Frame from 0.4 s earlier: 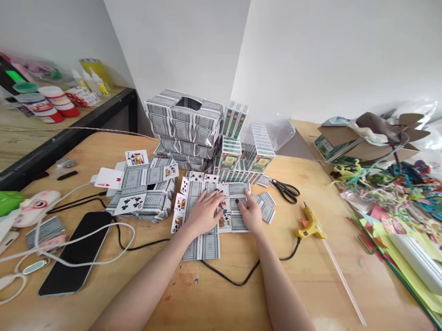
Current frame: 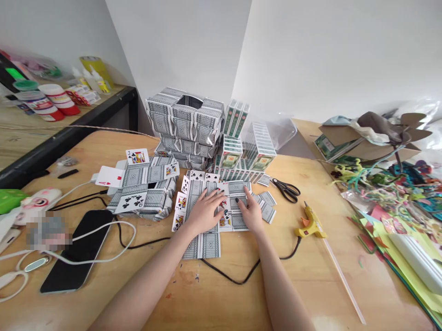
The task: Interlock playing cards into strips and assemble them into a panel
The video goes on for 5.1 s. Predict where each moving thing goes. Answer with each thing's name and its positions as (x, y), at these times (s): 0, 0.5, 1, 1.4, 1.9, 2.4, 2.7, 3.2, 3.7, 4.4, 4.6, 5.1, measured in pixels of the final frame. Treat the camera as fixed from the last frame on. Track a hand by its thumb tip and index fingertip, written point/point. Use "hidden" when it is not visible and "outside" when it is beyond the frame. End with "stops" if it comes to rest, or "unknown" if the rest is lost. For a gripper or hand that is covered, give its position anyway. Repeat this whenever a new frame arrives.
playing card strip: (238, 205) (238, 206) (237, 206) (236, 206) (234, 206) (230, 206) (229, 206) (225, 204) (226, 205) (225, 204) (223, 204) (220, 203)
left hand: (223, 209)/(229, 198) (224, 210)/(224, 193) (216, 205)/(223, 191) (211, 201)/(214, 186) (213, 201)/(216, 187) (213, 201)/(214, 189) (213, 201)/(214, 188) (213, 201)/(213, 189) (215, 204)/(218, 191) (220, 207)/(218, 190) (217, 208)/(219, 192) (215, 209)/(219, 193)
right hand: (240, 200)/(245, 187) (240, 200)/(244, 187) (237, 202)/(242, 186) (239, 201)/(242, 187) (236, 200)/(240, 186) (232, 200)/(236, 186) (231, 200)/(235, 186) (227, 201)/(232, 186) (227, 199)/(233, 186) (225, 206)/(227, 198) (222, 212)/(226, 202) (218, 214)/(221, 201)

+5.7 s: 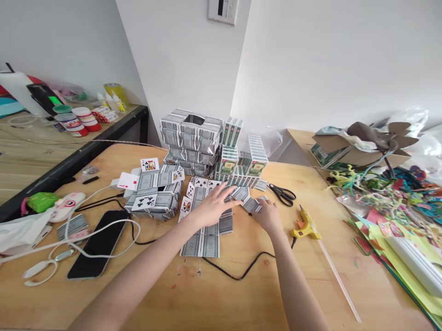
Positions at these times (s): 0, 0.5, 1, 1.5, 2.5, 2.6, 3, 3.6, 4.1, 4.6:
interlocked playing card panel: (203, 221) (223, 231) (219, 217) (215, 218) stops
playing card strip: (226, 213) (232, 206) (197, 204) (188, 213) stops
playing card strip: (249, 202) (271, 208) (268, 219) (245, 219) (247, 218) (247, 219) stops
left hand: (216, 208)/(238, 202) (231, 204)/(231, 201) (201, 200)/(200, 187) (227, 217)/(232, 205) (228, 228)/(233, 211) (229, 228)/(233, 210) (231, 223)/(234, 209) (231, 222)/(232, 206) unknown
right hand: (255, 212)/(257, 201) (273, 210)/(273, 210) (268, 215)/(269, 213) (245, 212)/(248, 211) (250, 206)/(248, 204) stops

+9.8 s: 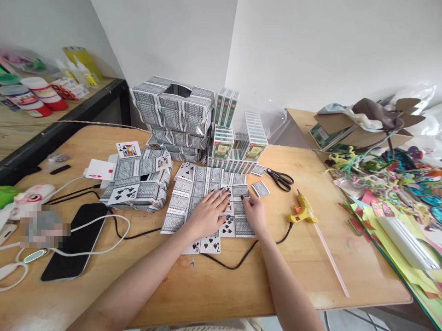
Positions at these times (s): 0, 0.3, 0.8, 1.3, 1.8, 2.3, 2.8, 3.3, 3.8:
left hand: (228, 216)/(232, 198) (228, 215)/(233, 198) (229, 219)/(233, 197) (230, 242)/(231, 218) (231, 241)/(231, 220) (231, 236)/(230, 218) (226, 213)/(231, 204) (227, 212)/(231, 201) (229, 216)/(230, 200)

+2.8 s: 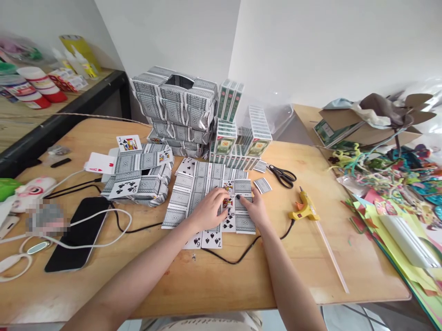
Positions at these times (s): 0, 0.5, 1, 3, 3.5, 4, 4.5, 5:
left hand: (227, 209)/(232, 200) (229, 208)/(233, 197) (230, 212)/(232, 196) (233, 217)/(234, 197) (232, 212)/(233, 193) stops
right hand: (241, 196)/(244, 189) (240, 196)/(242, 190) (241, 196)/(243, 187) (246, 197)/(245, 190) (246, 196)/(250, 182) stops

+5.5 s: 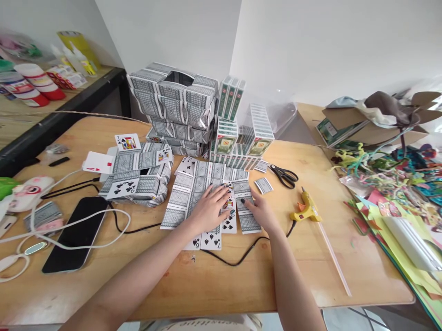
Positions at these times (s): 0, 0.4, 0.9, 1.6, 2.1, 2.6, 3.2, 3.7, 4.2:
left hand: (232, 211)/(233, 195) (232, 213)/(235, 202) (232, 213)/(233, 200) (231, 212)/(233, 200) (232, 211)/(233, 199) (231, 212)/(233, 201) (231, 212)/(231, 204) stops

